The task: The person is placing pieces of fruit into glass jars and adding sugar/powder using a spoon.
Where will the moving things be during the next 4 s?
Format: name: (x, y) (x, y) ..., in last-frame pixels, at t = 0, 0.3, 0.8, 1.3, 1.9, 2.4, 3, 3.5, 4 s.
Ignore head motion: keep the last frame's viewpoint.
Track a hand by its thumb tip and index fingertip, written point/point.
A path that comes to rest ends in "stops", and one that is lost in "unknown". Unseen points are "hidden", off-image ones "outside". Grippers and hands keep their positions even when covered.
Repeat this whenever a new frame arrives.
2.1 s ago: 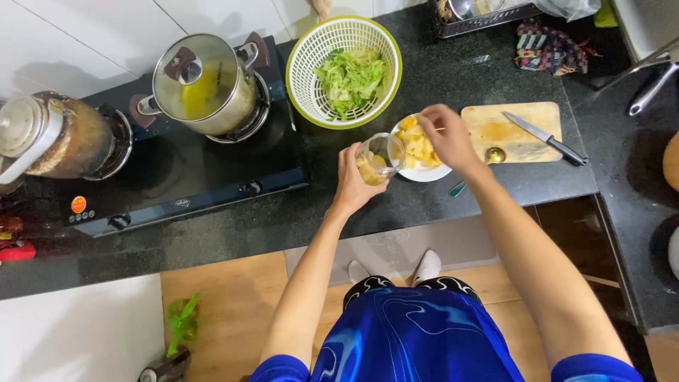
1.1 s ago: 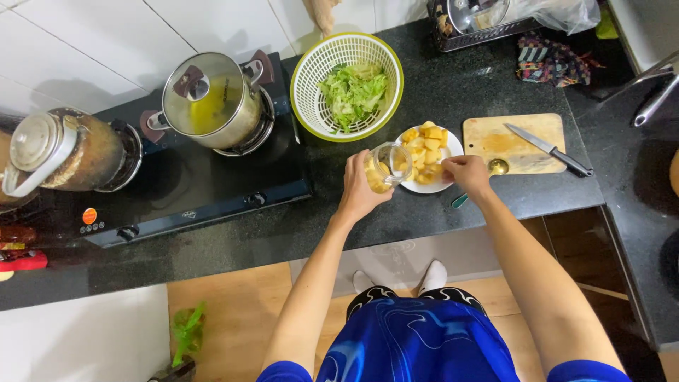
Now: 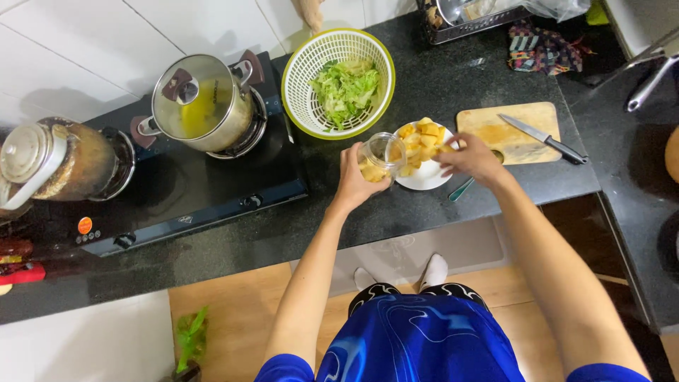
small glass jar of fruit: (381, 157) (396, 155) (366, 151) (371, 168) (387, 162) (379, 162) (360, 177) (353, 173) (344, 164)
yellow fruit piece: hidden hidden hidden (429, 149) (439, 155) (389, 165) hidden hidden hidden
left hand: (388, 180)/(361, 141) (394, 177)/(372, 128) (373, 178)/(345, 130) (374, 193)/(351, 147) (387, 190)/(368, 140) (384, 189)/(359, 141) (321, 195)/(312, 161) (315, 214)/(307, 198) (238, 255)/(234, 250)
right hand: (437, 156)/(443, 145) (399, 142)/(404, 122) (433, 141)/(437, 136) (430, 168)/(422, 141) (446, 156)/(441, 142) (392, 161)/(389, 135) (363, 201)/(378, 148) (351, 191)/(364, 141) (253, 241)/(248, 223)

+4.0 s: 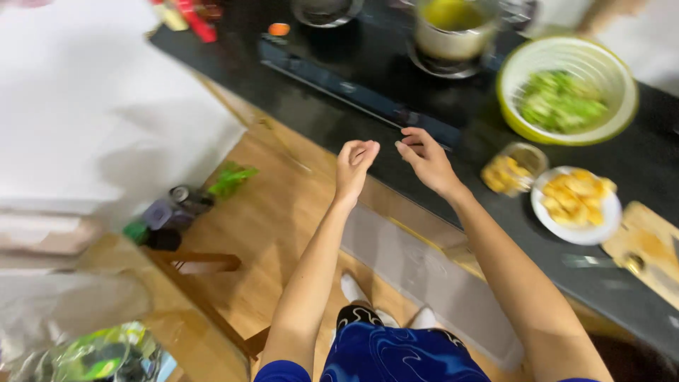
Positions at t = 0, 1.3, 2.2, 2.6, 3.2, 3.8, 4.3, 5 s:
glass jar of brown sugar: hidden outside outside outside (403, 138) (447, 140) (452, 126) (446, 133)
round jar lid: hidden outside outside (189, 1) (421, 157) (447, 159) (454, 137) (461, 144)
left hand: (373, 148)/(367, 142) outside (36, 53)/outside (222, 60)/outside (411, 199)/(431, 146) (440, 194)/(455, 146) (466, 156)/(457, 123) (428, 160)/(420, 141)
right hand: (400, 147)/(403, 132) outside outside (167, 37)/outside (395, 161)/(434, 131) (423, 161)/(462, 133) (430, 144)/(466, 118) (436, 152)/(470, 124)

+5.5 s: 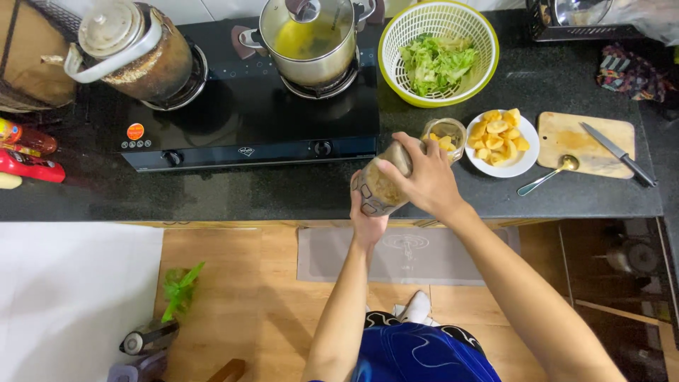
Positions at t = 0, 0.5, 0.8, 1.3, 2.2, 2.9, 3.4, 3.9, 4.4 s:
glass jar of brown sugar: (382, 185) (381, 208) (388, 197) (400, 201) (396, 181) (398, 170) (398, 170) (398, 170) (404, 172)
round jar lid: (398, 159) (402, 199) (462, 160) (468, 196) stops
gold spoon with green handle: (548, 175) (548, 175) (548, 175) (548, 175) (548, 175) (548, 175) (548, 167) (551, 149) (433, 171)
left hand: (353, 190)/(361, 170) (352, 192)/(385, 183) (347, 189)/(381, 184) (355, 194)/(390, 189) (368, 189)/(372, 174) (417, 228)/(414, 224) (513, 204)/(509, 196) (407, 194)/(388, 187) (419, 197)/(387, 152)
right hand: (381, 168)/(398, 134) (402, 237)/(362, 192) (446, 192)/(466, 131) (446, 205)/(490, 171) (387, 207)/(411, 163) (474, 193)/(479, 186) (524, 171)/(520, 182) (524, 159)/(524, 163) (451, 182)/(442, 170)

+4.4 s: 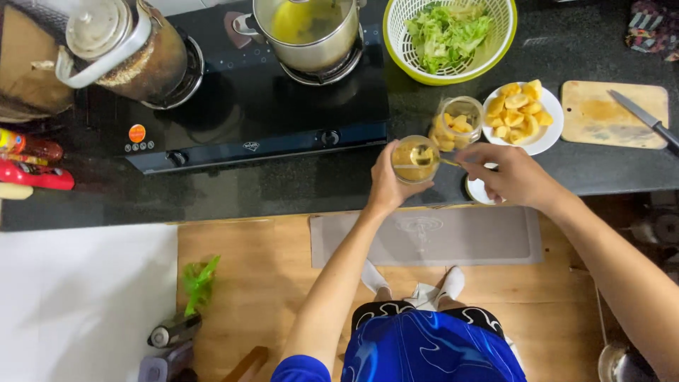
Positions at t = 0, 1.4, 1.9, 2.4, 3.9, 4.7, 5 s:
small glass jar of fruit: (456, 123) (456, 123) (456, 123) (456, 123) (470, 117) (477, 102) (458, 72)
glass jar of brown sugar: (415, 160) (412, 157) (414, 157) (421, 155) (426, 147) stops
gold spoon with green handle: (448, 161) (429, 147) (437, 153) (450, 146) (467, 143) (475, 143) (462, 137)
left hand: (433, 184)/(396, 139) (429, 180)/(396, 138) (431, 180)/(399, 138) (439, 178)/(407, 135) (456, 103)/(451, 77) (461, 121)/(486, 81) (440, 102)/(455, 24)
right hand: (467, 169)/(457, 156) (435, 134)/(443, 153) (455, 129)/(453, 154) (489, 121)/(483, 146) (511, 120)/(502, 149) (511, 121)/(500, 151) (501, 114)/(495, 142)

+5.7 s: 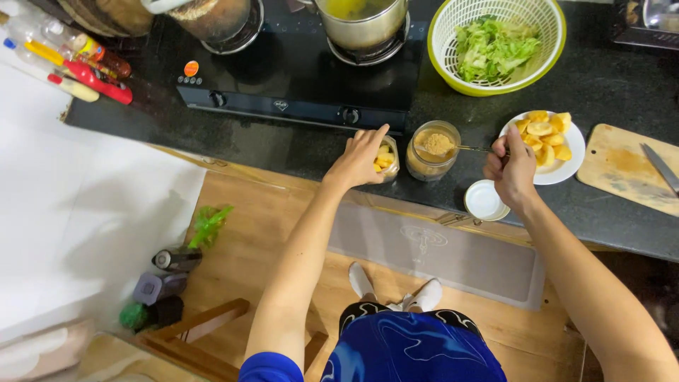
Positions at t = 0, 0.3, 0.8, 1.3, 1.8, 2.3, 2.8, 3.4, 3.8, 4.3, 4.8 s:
small glass jar of fruit: (383, 159) (392, 160) (389, 155) (397, 155) (402, 155) (395, 154) (390, 155) (392, 152) stops
gold spoon with green handle: (467, 147) (473, 145) (470, 145) (425, 153) (402, 164) (468, 146) (446, 145) (460, 148) (464, 147) (468, 146) (462, 145)
left hand: (380, 177)/(384, 124) (387, 176)/(400, 126) (387, 183)/(384, 116) (393, 187)/(373, 131) (399, 183)/(386, 130) (396, 178)/(384, 130) (386, 178)/(383, 130) (388, 177)/(386, 128) (387, 175)/(387, 125) (386, 175)/(389, 124) (388, 176)/(393, 126)
right hand: (515, 125)/(506, 151) (526, 125)/(513, 153) (530, 127)/(515, 154) (469, 135)/(457, 160) (400, 177)/(409, 176) (521, 134)/(497, 160) (455, 138)/(457, 153) (486, 127)/(474, 152) (509, 132)/(494, 155) (521, 135)/(504, 159) (515, 131)/(497, 156)

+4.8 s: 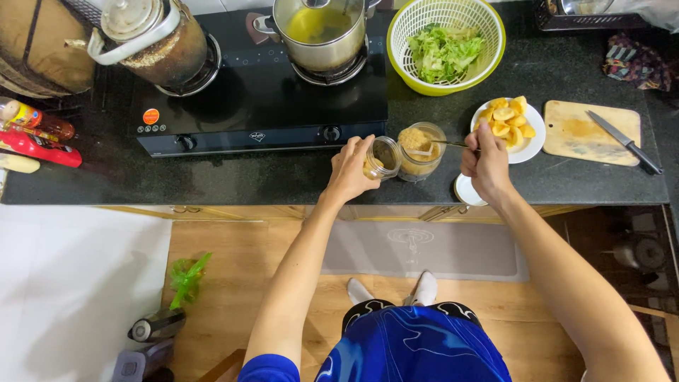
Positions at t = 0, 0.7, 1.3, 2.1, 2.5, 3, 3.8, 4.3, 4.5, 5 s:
small glass jar of fruit: (380, 159) (371, 159) (357, 171) (367, 165) (374, 164) (376, 165) (381, 162) (395, 154) (401, 151) (378, 160)
gold spoon with green handle: (442, 142) (384, 158) (427, 137) (434, 139) (430, 143) (438, 147) (453, 151) (461, 139) (443, 143) (403, 157)
left hand: (377, 185)/(372, 136) (377, 184)/(357, 134) (362, 190)/(337, 153) (371, 189)/(353, 144) (376, 187)/(363, 142) (378, 188)/(365, 143) (383, 187)/(369, 137) (394, 181)/(384, 129) (399, 182)/(391, 127) (384, 186)/(375, 132)
right hand: (487, 121)/(476, 146) (394, 164)/(393, 163) (479, 115)/(470, 140) (444, 130)/(447, 149) (435, 123)/(435, 147) (458, 124)/(451, 149) (496, 129)/(485, 154) (515, 116)/(500, 144) (491, 115)/(480, 144) (417, 162)/(420, 168)

